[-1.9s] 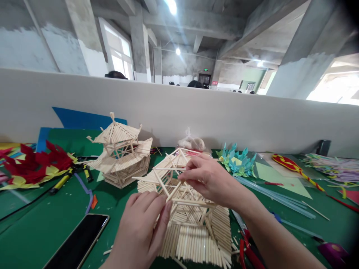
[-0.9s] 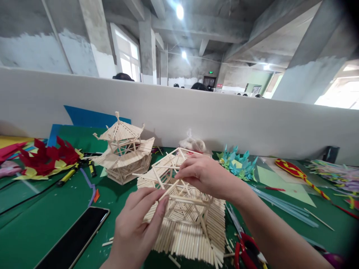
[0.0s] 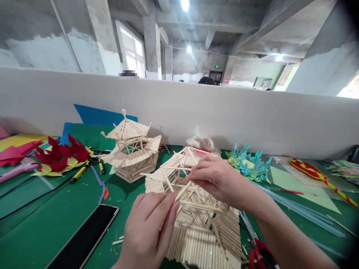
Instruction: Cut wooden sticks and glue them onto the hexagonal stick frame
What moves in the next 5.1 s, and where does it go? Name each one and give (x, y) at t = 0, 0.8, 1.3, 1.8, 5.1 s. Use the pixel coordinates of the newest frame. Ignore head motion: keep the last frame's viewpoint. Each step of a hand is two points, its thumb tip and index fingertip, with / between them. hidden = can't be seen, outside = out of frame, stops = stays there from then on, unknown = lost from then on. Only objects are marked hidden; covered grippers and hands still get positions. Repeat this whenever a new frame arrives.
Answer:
wooden stick: (183, 191) (190, 188) (192, 187) (188, 189) hidden
hexagonal stick frame: (195, 208) (195, 208) (195, 209) (194, 213) (192, 225)
blue hot glue gun: hidden (299, 248) (299, 248) (299, 248) (307, 258)
right hand: (194, 180)/(185, 183) (242, 198)/(240, 186) (228, 228)/(218, 222) (220, 238)/(215, 244) outside

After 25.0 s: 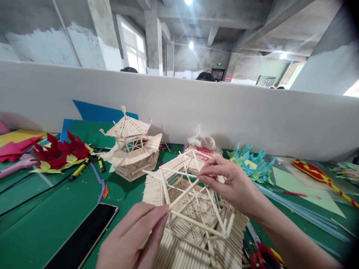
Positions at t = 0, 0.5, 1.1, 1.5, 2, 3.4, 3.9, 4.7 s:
right hand: (202, 178)/(197, 181) (204, 177)/(197, 176) (204, 174)/(198, 172) (201, 176)/(197, 178) (201, 176)/(198, 180) (201, 177)/(197, 181) (201, 177)/(197, 181) (210, 177)/(199, 176)

